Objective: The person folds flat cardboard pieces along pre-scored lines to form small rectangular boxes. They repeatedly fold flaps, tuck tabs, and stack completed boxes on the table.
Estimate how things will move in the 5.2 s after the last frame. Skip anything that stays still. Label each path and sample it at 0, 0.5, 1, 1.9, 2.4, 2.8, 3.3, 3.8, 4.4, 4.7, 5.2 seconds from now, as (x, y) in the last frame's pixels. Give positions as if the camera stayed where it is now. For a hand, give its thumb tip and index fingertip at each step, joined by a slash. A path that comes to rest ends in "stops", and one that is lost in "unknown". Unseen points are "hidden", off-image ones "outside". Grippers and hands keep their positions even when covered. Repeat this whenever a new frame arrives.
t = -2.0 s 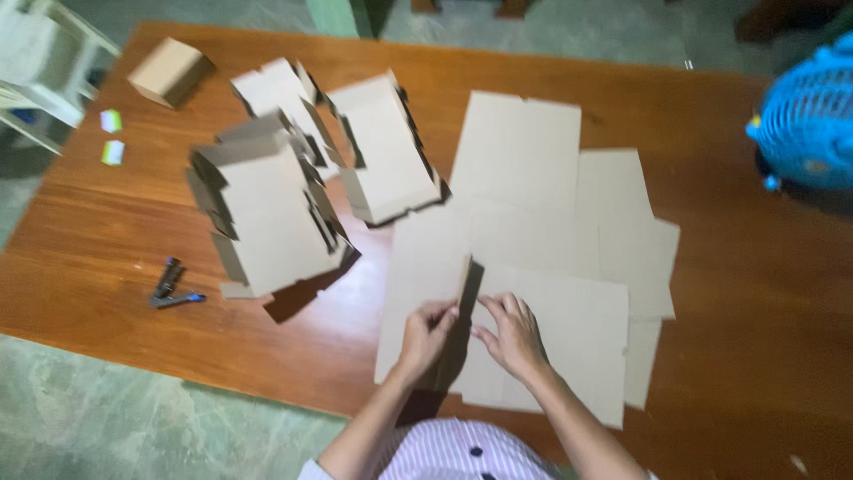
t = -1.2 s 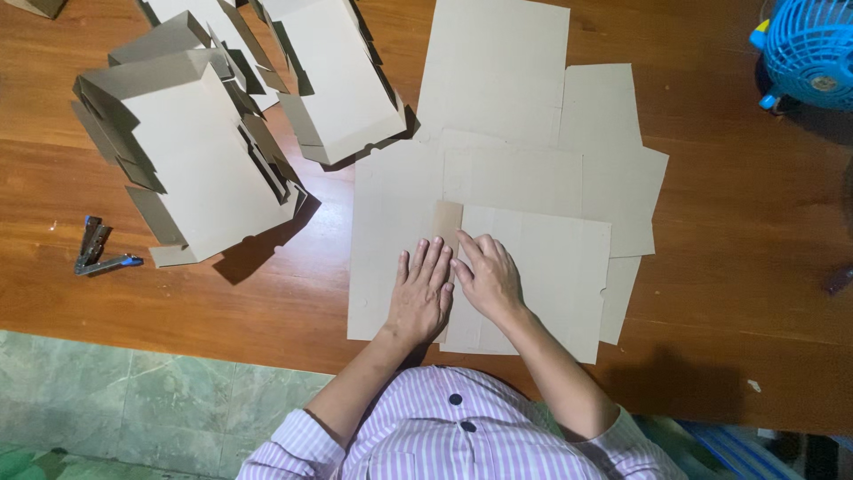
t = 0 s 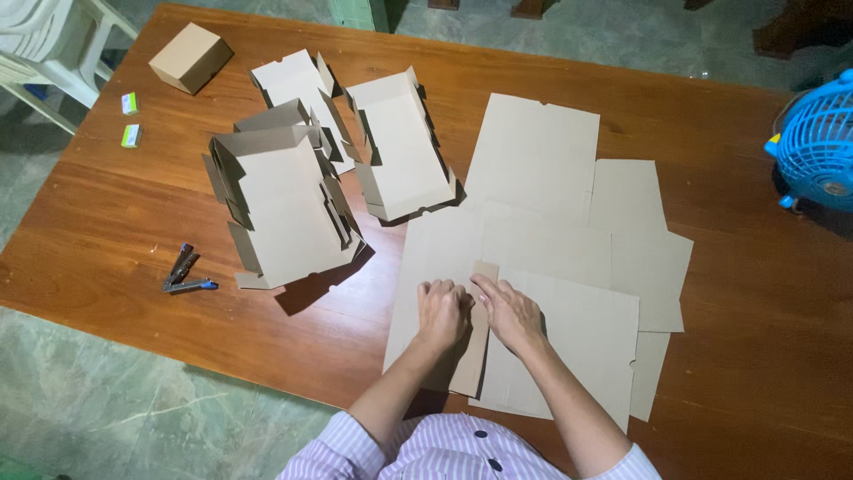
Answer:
pre-scored brown cardboard box blank: (546, 347) (550, 342) (557, 342) (516, 318) (502, 317) (502, 324) (506, 331) (522, 332) (525, 335) (527, 332) (523, 340)
left hand: (468, 301)/(465, 305) (460, 350)/(457, 356) (503, 337)/(471, 302) (446, 278)/(454, 291) (422, 279)/(433, 287) (422, 283)/(431, 299) (436, 292)/(453, 316) (490, 346)/(487, 306) (491, 352)/(493, 316) (491, 352)/(493, 317) (482, 293)/(475, 295)
right hand: (481, 298)/(475, 277) (483, 296)/(477, 274) (535, 273)/(596, 238) (534, 332)/(540, 311) (510, 338)/(517, 315) (493, 348)/(502, 313) (487, 350)/(495, 312) (522, 318)/(505, 314) (506, 291)/(519, 284) (478, 282)/(494, 273) (483, 281)/(499, 275)

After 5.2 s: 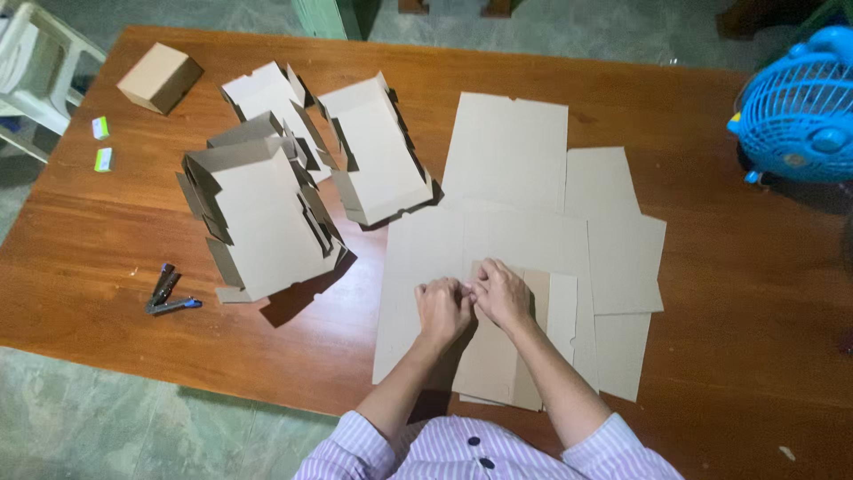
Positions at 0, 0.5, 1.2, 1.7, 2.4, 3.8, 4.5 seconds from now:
pre-scored brown cardboard box blank: (513, 339) (516, 334) (521, 325) (523, 327) (510, 315) (475, 335) (453, 355)
left hand: (469, 296)/(462, 298) (471, 335)/(458, 342) (476, 327)/(462, 302) (486, 304)/(476, 293) (443, 290)/(448, 268) (436, 394)/(472, 343) (423, 337)/(448, 311)
right hand: (470, 283)/(484, 276) (467, 285)/(485, 276) (541, 334)/(566, 311) (539, 355)/(556, 333) (555, 350)/(574, 380) (512, 399)/(496, 332) (524, 326)/(529, 324)

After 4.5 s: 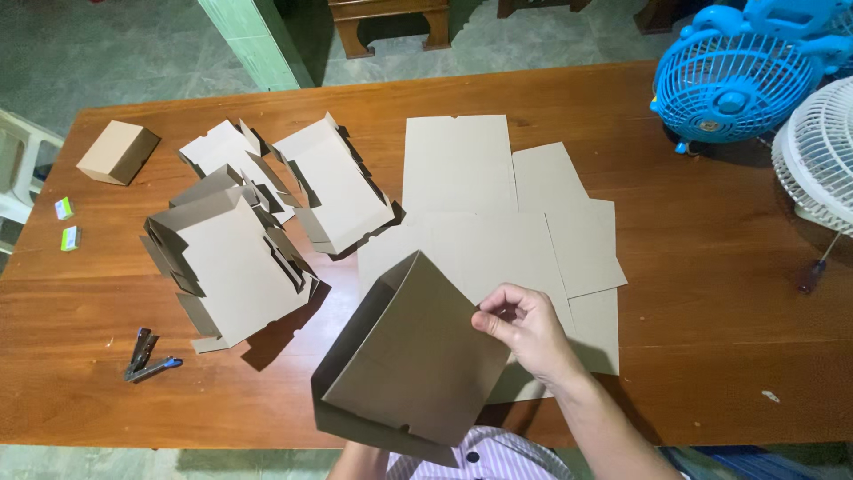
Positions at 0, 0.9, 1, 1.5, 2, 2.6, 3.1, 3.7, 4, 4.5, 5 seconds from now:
pre-scored brown cardboard box blank: (413, 357) (459, 320) (461, 324) (456, 323) (447, 290) (459, 265) (469, 285) stops
left hand: (384, 346)/(407, 319) (444, 323)/(445, 322) (439, 329)/(446, 326) (420, 312)/(415, 320) (399, 310)/(404, 312) (399, 323)/(373, 304) (441, 359)/(446, 344) (436, 348)/(438, 330) (459, 350)/(452, 305) (478, 357)/(452, 314) (476, 353)/(450, 308)
right hand: (471, 316)/(477, 315) (470, 332)/(485, 328) (468, 326)/(482, 327) (498, 289)/(503, 263) (483, 326)/(489, 292) (499, 302)/(497, 287) (500, 372)/(491, 360) (495, 356)/(502, 342) (491, 352)/(499, 325) (478, 358)/(498, 328) (505, 351)/(521, 330)

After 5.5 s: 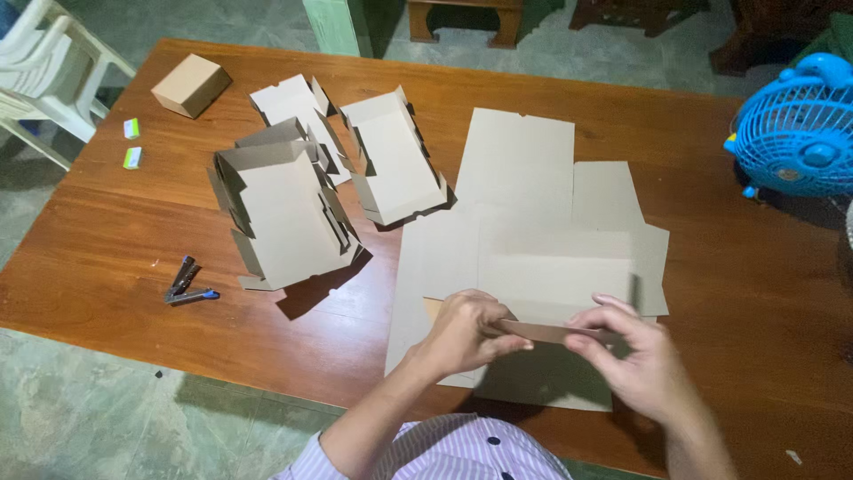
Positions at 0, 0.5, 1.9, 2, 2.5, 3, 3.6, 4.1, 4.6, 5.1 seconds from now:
pre-scored brown cardboard box blank: (540, 293) (539, 377) (487, 409) (486, 408) (489, 394) (527, 400) (536, 406) (550, 389) (570, 400) (577, 411)
left hand: (524, 346)/(502, 341) (492, 393)/(498, 372) (474, 359)/(463, 324) (473, 353)/(465, 330) (454, 339)/(428, 294) (504, 306)/(510, 302) (521, 351)/(513, 351) (491, 331)/(488, 331) (578, 356)/(579, 295) (589, 367)/(580, 372)
right hand: (568, 346)/(574, 334) (564, 338)/(564, 316) (508, 370)/(525, 371) (508, 369)/(520, 364) (571, 323)/(580, 329) (553, 341)/(567, 329) (572, 343)/(593, 339) (617, 345)/(616, 309) (593, 365)/(586, 344) (624, 373)/(635, 353)

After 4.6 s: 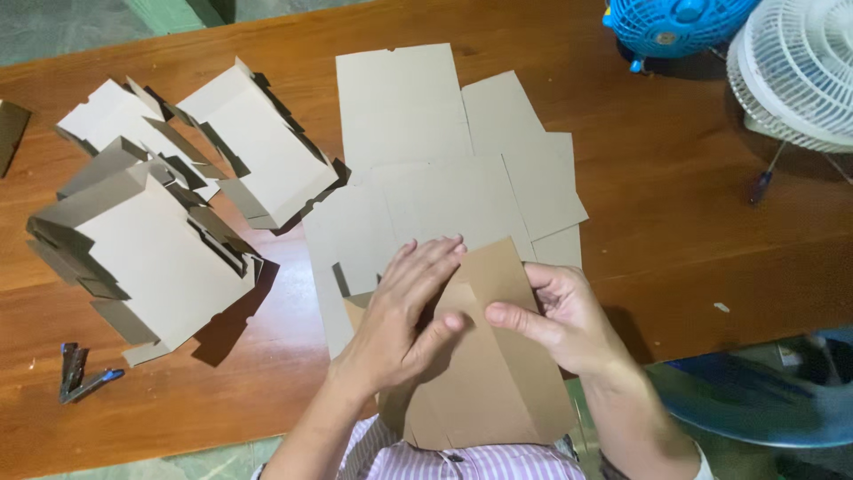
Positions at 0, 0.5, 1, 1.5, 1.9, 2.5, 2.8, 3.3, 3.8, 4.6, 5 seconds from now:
pre-scored brown cardboard box blank: (477, 357) (481, 370) (487, 375) (491, 377) (483, 376) (524, 342) (492, 311) (415, 317) (434, 320) (437, 276) (389, 309)
left hand: (468, 316)/(458, 248) (474, 327)/(476, 328) (471, 323)/(463, 300) (494, 340)/(485, 306) (500, 340)/(494, 323) (394, 276)/(423, 251) (383, 279)/(379, 254) (420, 339)/(425, 302) (414, 359)/(410, 341) (359, 373)/(294, 289) (353, 336)/(332, 330)
right hand: (494, 312)/(485, 292) (520, 312)/(527, 288) (521, 337)/(507, 284) (518, 331)/(508, 298) (512, 314)/(511, 312) (655, 254)/(642, 261) (645, 214)/(641, 210) (426, 322)/(438, 287) (430, 334)/(430, 318) (564, 217)/(555, 228) (514, 236)/(534, 192)

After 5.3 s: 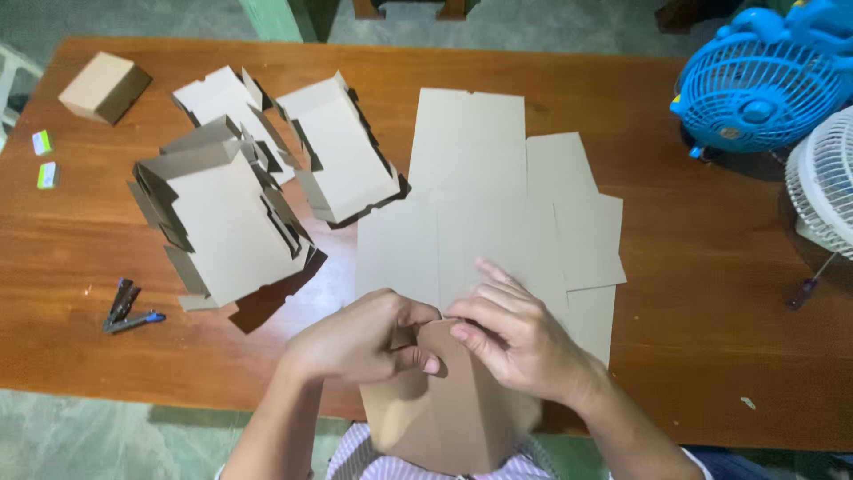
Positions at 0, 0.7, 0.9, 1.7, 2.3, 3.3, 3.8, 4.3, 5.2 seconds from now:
pre-scored brown cardboard box blank: (450, 393) (472, 397) (473, 401) (444, 378) (461, 389) (457, 407) (460, 387) (493, 370) (449, 389)
left hand: (435, 359)/(429, 347) (450, 357)/(464, 334) (456, 369)/(462, 351) (390, 339)/(396, 320) (460, 348)/(466, 330) (460, 377)/(452, 373) (426, 335)/(401, 303) (383, 324)/(395, 304) (416, 370)/(415, 333)
right hand: (453, 329)/(448, 310) (481, 331)/(470, 318) (475, 334)/(466, 321) (488, 342)/(490, 303) (501, 359)/(507, 308) (493, 376)/(489, 361) (508, 361)/(505, 365) (610, 327)/(604, 332) (449, 377)/(446, 321)

